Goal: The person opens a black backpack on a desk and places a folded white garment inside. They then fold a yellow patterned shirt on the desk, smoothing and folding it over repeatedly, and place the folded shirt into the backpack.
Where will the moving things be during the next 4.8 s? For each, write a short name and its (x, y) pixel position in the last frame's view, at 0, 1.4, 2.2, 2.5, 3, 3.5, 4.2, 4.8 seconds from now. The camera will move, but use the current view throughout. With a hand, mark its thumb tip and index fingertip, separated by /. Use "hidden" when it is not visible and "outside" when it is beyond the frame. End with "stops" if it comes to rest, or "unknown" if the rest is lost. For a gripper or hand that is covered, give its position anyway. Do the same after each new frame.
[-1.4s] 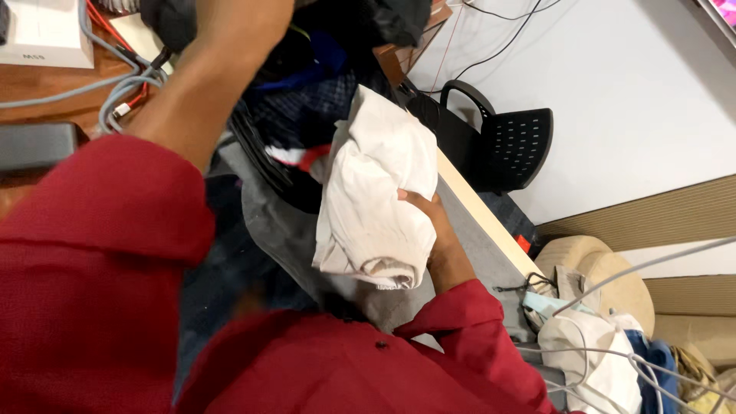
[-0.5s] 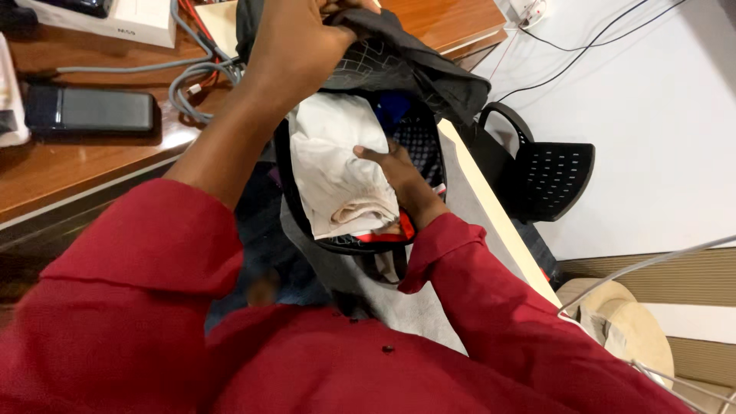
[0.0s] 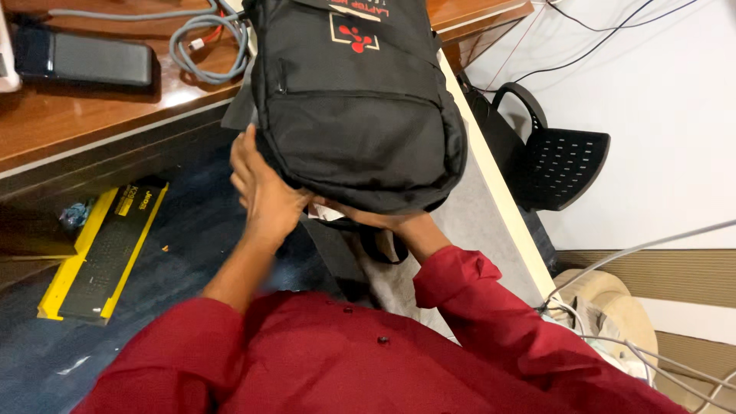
black backpack with red logo: (354, 98) (352, 97) (366, 130) (363, 131) (387, 168) stops
folded white garment: (325, 212) (293, 161) hidden hidden hidden hidden hidden hidden
left hand: (323, 177)/(248, 123) (352, 190)/(350, 173) (331, 210)/(324, 235) (327, 216)/(319, 237) (331, 262)/(332, 274) (321, 278)/(328, 282) (390, 297)/(395, 304) (401, 302)/(403, 310)
right hand: (320, 201)/(326, 171) (346, 205)/(354, 182) (405, 203)/(425, 172) (366, 204)/(378, 168) (403, 274)/(408, 247) (426, 277)/(425, 255) (589, 371)/(636, 377) outside

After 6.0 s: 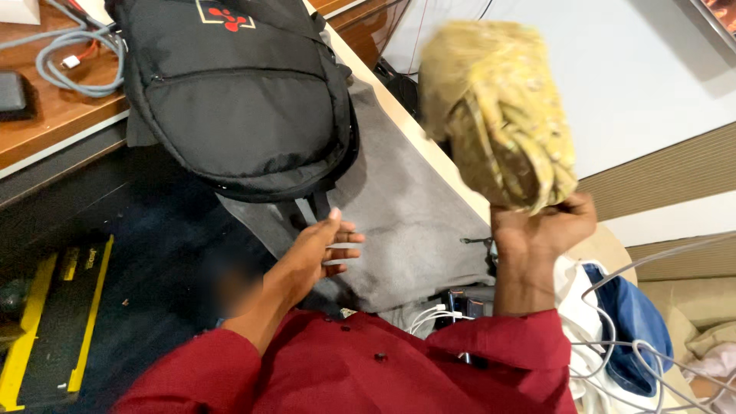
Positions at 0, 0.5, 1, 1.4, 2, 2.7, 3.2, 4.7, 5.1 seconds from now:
yellow patterned shirt: (500, 115) (271, 190) (250, 191) (364, 165) (369, 193) (360, 210) (369, 203) (56, 368) (138, 291)
left hand: (335, 211)/(352, 226) (321, 182)/(331, 181) (358, 187)/(351, 163) (245, 161)/(264, 156) (298, 180)/(240, 167) (327, 198)/(321, 185) (295, 229)/(290, 231) (224, 199)/(222, 204) (167, 172)/(163, 171)
right hand: (568, 189)/(551, 149) (435, 199)/(425, 196) (366, 208)/(363, 196) (507, 172)/(485, 149) (459, 199)/(483, 198) (395, 175)/(430, 148) (427, 154)/(419, 152) (293, 203)/(282, 202) (428, 170)/(413, 167)

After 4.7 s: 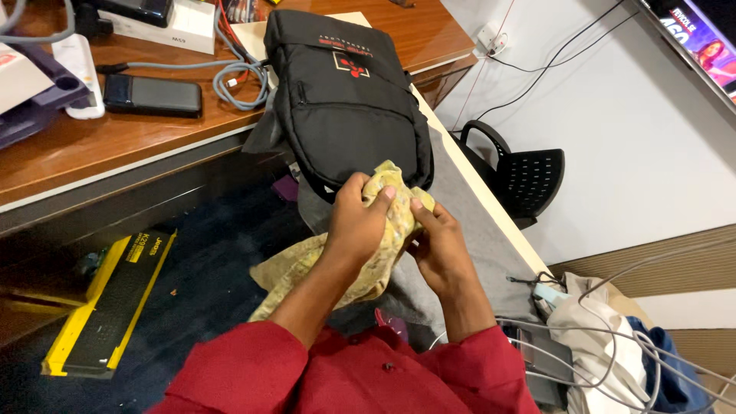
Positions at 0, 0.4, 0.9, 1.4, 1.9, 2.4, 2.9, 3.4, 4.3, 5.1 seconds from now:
yellow patterned shirt: (370, 247) (396, 216) (387, 231) (403, 272) (372, 239) (366, 239) (350, 244) (349, 250) (356, 225) (388, 245)
left hand: (388, 188)/(380, 193) (356, 164)/(347, 164) (336, 181)/(324, 178) (395, 253)/(398, 224) (354, 190)/(363, 194) (342, 186)/(343, 177) (304, 183)/(307, 182) (268, 237)/(268, 225) (261, 169)/(288, 163) (336, 187)/(353, 191)
right hand: (424, 201)/(408, 202) (520, 191)/(506, 189) (478, 211)/(470, 214) (420, 224)/(413, 224) (418, 208)/(412, 200) (421, 235)/(416, 217) (416, 241)/(402, 233) (435, 224)/(422, 215) (459, 205)/(429, 197) (458, 220)/(435, 215)

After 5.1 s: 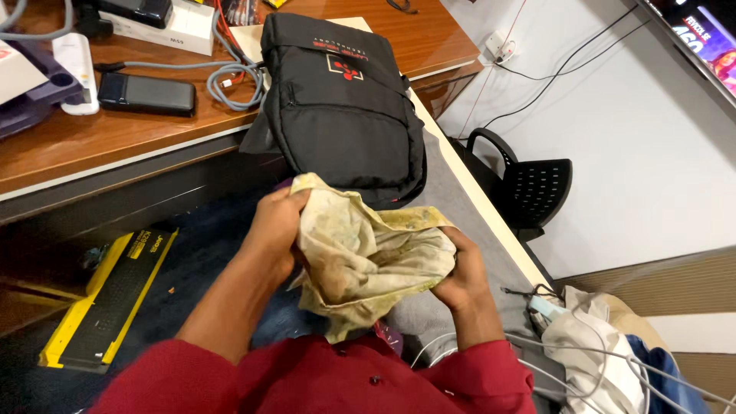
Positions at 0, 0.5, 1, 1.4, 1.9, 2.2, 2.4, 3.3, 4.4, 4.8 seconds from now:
yellow patterned shirt: (366, 255) (352, 258) (220, 293) (326, 247) (317, 264) (324, 282) (342, 288) (323, 221) (350, 280) (383, 266)
left hand: (310, 194)/(329, 198) (307, 200)/(316, 177) (305, 215)/(318, 192) (199, 234)/(206, 206) (219, 193)/(261, 165) (206, 254)/(215, 225) (242, 268)/(254, 250) (215, 69)/(212, 66) (373, 187)/(368, 173) (378, 265)/(373, 242)
right hand: (443, 232)/(420, 226) (437, 225)/(420, 220) (335, 252)/(344, 212) (449, 228)/(429, 197) (445, 259)/(424, 241) (440, 263)/(440, 269) (451, 248)/(448, 265) (475, 245)/(455, 222) (367, 229)/(360, 222) (434, 205)/(421, 217)

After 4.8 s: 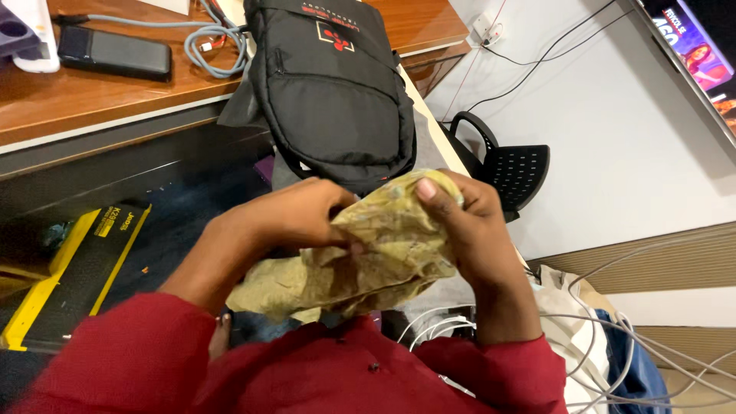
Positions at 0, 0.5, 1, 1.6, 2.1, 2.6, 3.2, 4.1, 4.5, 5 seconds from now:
yellow patterned shirt: (368, 253) (381, 258) (354, 263) (356, 248) (351, 242) (352, 238) (324, 251) (400, 166) (347, 167) (359, 161)
left hand: (362, 251)/(356, 226) (277, 285)/(270, 275) (247, 259)/(237, 252) (235, 221)/(237, 224) (227, 186)/(229, 185) (240, 192)/(226, 187) (181, 186)/(177, 182) (421, 44)/(407, 18) (388, 195)/(396, 183) (347, 205)/(343, 181)
right hand: (424, 189)/(408, 202) (495, 172)/(478, 179) (467, 202)/(454, 210) (483, 195)/(464, 199) (493, 199)/(476, 201) (500, 195)/(481, 191) (451, 217)/(439, 237) (553, 173)/(550, 170) (446, 238)/(467, 236) (441, 234)/(437, 231)

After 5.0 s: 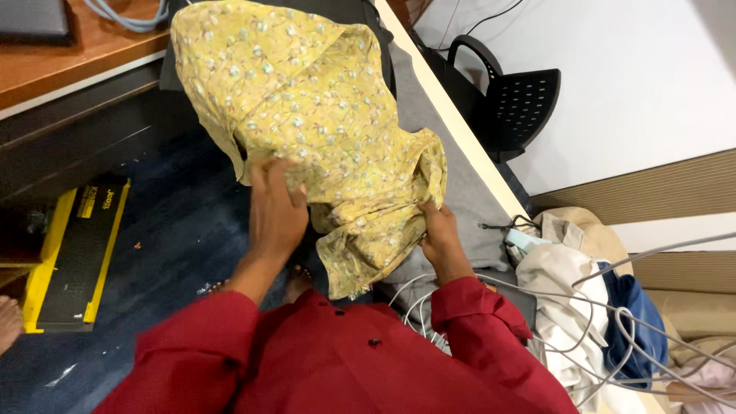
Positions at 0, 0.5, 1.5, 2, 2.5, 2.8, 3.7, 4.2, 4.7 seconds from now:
yellow patterned shirt: (316, 132) (312, 145) (281, 158) (405, 130) (330, 124) (327, 122) (337, 130) (333, 141) (340, 143)
left hand: (298, 189)/(289, 162) (257, 121)/(166, 65) (138, 34)/(134, 15) (448, 46)/outside (375, 232)/(371, 214) (424, 274)/(418, 234) (346, 200)/(371, 211) (359, 217)/(383, 232) (327, 202)/(334, 194)
right hand: (423, 205)/(419, 202) (420, 208)/(405, 198) (416, 190)/(397, 182) (518, 186)/(518, 180) (445, 225)/(438, 229) (472, 203)/(455, 198) (546, 214)/(519, 221) (601, 264)/(577, 239) (523, 261)/(506, 260)

